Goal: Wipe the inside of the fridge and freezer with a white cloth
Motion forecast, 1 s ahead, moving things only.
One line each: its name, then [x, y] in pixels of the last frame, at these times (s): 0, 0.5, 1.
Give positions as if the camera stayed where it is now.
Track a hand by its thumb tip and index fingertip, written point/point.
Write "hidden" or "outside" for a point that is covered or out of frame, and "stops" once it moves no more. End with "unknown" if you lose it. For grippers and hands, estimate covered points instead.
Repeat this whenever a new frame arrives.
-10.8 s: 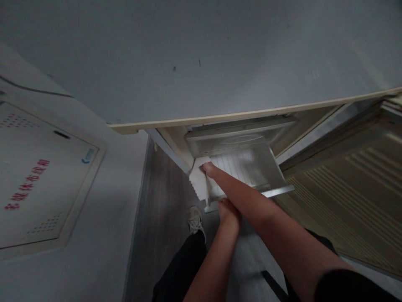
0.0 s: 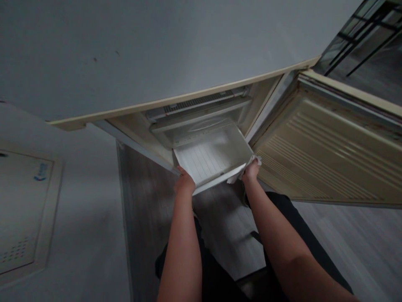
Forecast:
white cloth: [246, 170] [208, 187] hidden
translucent white freezer drawer: [214, 159] [213, 160] [207, 147]
left hand: [189, 181]/[177, 167] [189, 179]/[178, 169] [188, 165]/[175, 158]
right hand: [254, 160]/[252, 158] [211, 181]/[210, 178] unknown

